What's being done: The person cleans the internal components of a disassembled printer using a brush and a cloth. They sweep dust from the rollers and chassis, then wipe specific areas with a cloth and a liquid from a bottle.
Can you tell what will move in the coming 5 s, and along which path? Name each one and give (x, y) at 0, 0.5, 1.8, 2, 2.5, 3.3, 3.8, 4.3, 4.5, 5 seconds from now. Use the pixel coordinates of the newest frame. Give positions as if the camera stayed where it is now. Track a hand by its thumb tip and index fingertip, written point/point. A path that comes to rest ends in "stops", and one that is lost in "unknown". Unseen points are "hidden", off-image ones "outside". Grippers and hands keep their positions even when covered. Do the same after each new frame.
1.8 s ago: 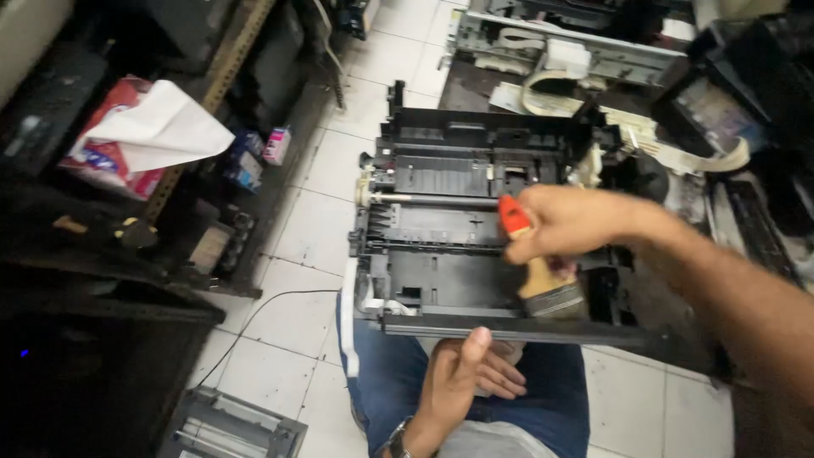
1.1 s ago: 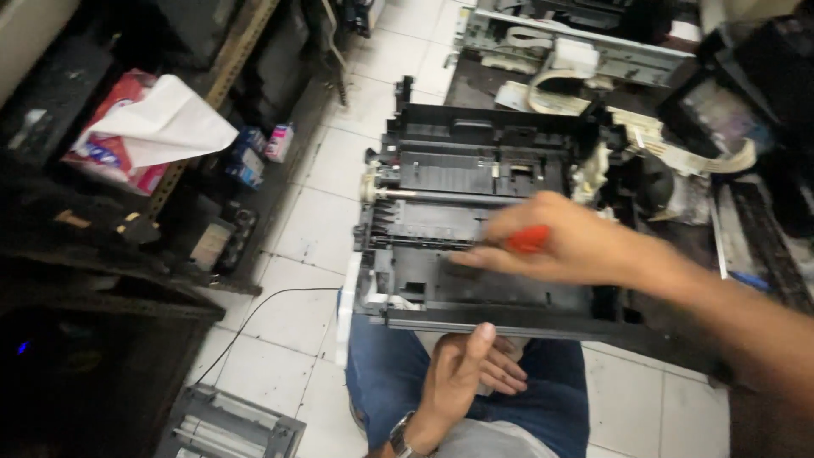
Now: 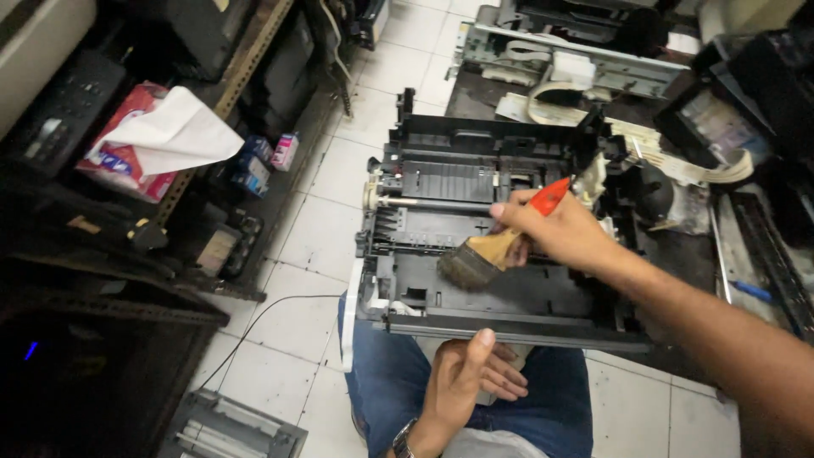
black printer chassis: (486, 226) (492, 235) (515, 263) (516, 266) (503, 269) (516, 268) (525, 259) (530, 252) (533, 250) (530, 245)
wide brush with red-tipped handle: (504, 237) (474, 241) (606, 421) outside (493, 436) (580, 424) (781, 413) (693, 307) (790, 273) (760, 246)
left hand: (492, 329)/(518, 367) (493, 335)/(515, 366) (431, 337)/(453, 386) (431, 336)/(458, 382) (371, 373)/(384, 380) (470, 355)/(470, 344) (506, 339)/(514, 347) (515, 338)/(528, 346) (519, 336)/(534, 341) (508, 334)/(516, 330)
right hand: (492, 208)/(498, 235) (450, 234)/(459, 247) (583, 421)/(590, 395) (637, 454)/(639, 442) (475, 454)/(477, 421) (557, 427)/(563, 411) (773, 407)/(793, 399) (671, 296)/(700, 303) (765, 255)/(785, 249) (740, 245)/(747, 232)

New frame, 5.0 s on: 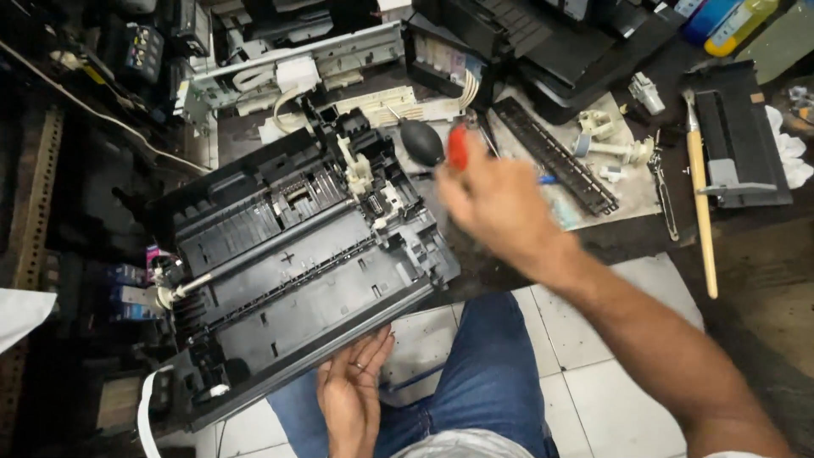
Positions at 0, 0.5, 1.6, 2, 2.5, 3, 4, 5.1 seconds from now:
black printer chassis: (298, 265) (289, 265) (273, 274) (293, 260) (277, 272) stops
wide brush with red-tipped handle: (459, 165) (456, 228) (395, 186) (535, 250) (376, 384) outside (179, 260) (188, 234)
left hand: (348, 344)/(358, 335) (356, 344)/(369, 346) (354, 356)/(370, 349) (372, 330)/(397, 325) (330, 387)/(326, 365) (271, 431)/(276, 412) (239, 425)/(213, 419) (271, 403)/(183, 391)
right hand: (441, 174)/(447, 158) (430, 224)/(454, 224) (401, 202)/(428, 183) (519, 251)/(512, 223) (367, 401)/(358, 383) outside (210, 275)/(172, 264) (232, 246)/(188, 250)

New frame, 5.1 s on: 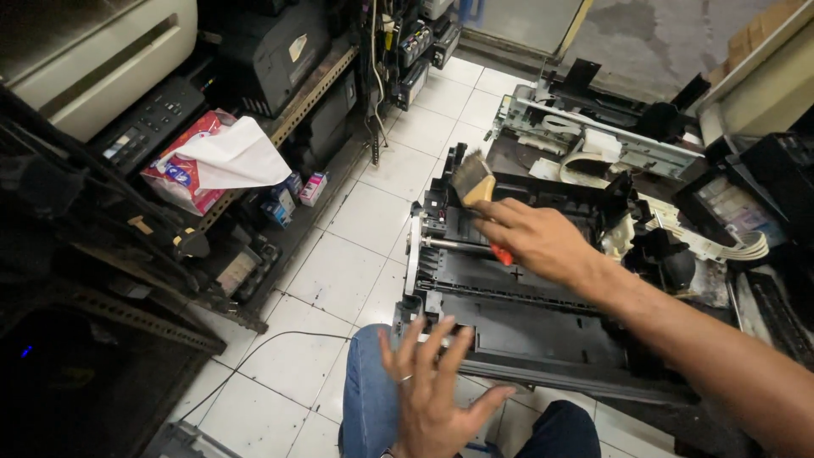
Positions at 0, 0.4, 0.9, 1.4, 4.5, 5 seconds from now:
wide brush with red-tipped handle: (485, 207) (496, 204) (483, 201) (562, 98) (756, 389) (756, 389)
left hand: (518, 392)/(466, 330) (517, 383)/(483, 350) (514, 385)/(484, 357) (516, 386)/(485, 358) unknown
right hand: (506, 239)/(476, 218) (512, 242)/(490, 224) (501, 227)/(476, 217) (547, 124)/(536, 121) unknown

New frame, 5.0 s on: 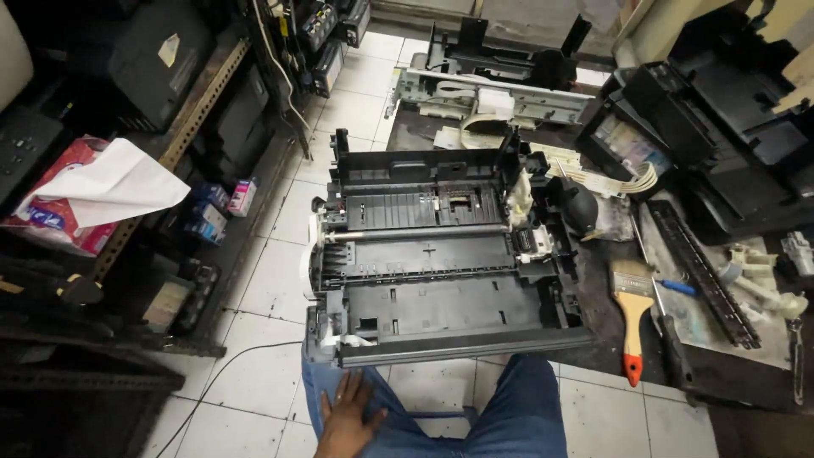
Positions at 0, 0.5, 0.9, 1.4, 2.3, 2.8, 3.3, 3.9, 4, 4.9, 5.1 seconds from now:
long thin wooden brush: hidden (674, 145) (590, 114) (573, 197) (563, 241) (558, 248) (552, 232) (559, 233) (557, 242) (520, 221) (527, 226)
left hand: (386, 410)/(373, 384) (373, 384)/(365, 385) (376, 378)/(364, 393) (372, 379)/(365, 389) (341, 367)/(308, 349) unknown

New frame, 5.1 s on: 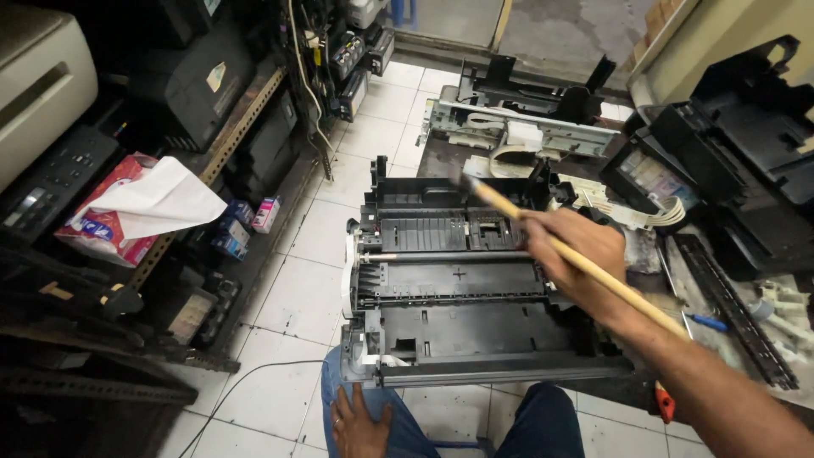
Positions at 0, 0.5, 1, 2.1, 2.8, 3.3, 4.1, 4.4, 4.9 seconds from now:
long thin wooden brush: (568, 256) (556, 235) (531, 253) (477, 266) (490, 263) (475, 270) (483, 277) (472, 262) (479, 246)
right hand: (530, 232)/(524, 221) (539, 227)/(533, 214) (490, 238)/(485, 223) (453, 263)/(446, 243) (466, 257)/(455, 235) (447, 257)/(442, 236) (440, 265)/(433, 247) (443, 252)/(439, 233) (450, 242)/(447, 225)

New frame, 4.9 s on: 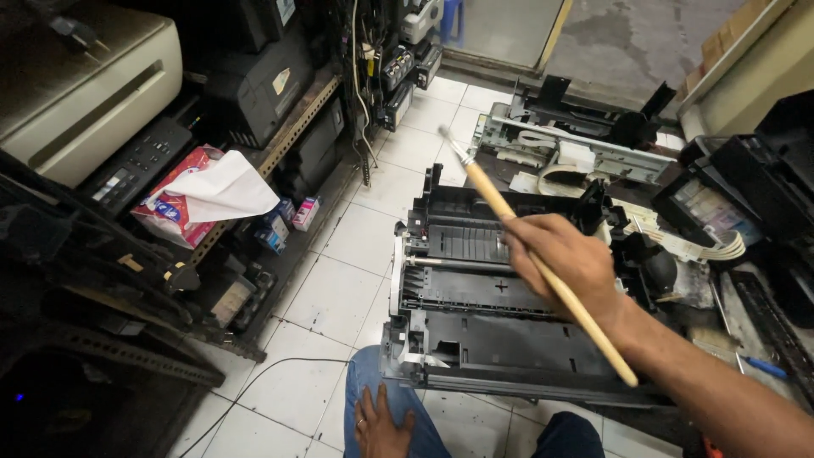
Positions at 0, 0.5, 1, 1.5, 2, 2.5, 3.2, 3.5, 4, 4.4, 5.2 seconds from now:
long thin wooden brush: (534, 254) (527, 262) (516, 271) (519, 260) (562, 246) (648, 218) (737, 249) (700, 219) (630, 210) outside outside
left hand: (412, 410)/(380, 383) (412, 410)/(381, 383) (413, 409)/(381, 383) (412, 409)/(381, 383) (412, 409)/(382, 383) (414, 410)/(383, 383) (412, 411)/(380, 384) (410, 410)/(380, 385) (412, 411)/(380, 385) (409, 410)/(379, 387) (344, 408)/(345, 397)
right hand: (505, 248)/(503, 231) (492, 247)/(490, 232) (484, 253)/(482, 243) (486, 241)/(482, 230) (520, 226)/(509, 229) (588, 181)/(568, 187) (679, 210)/(673, 216) (644, 207)/(657, 232) (600, 209)/(617, 218) outside outside

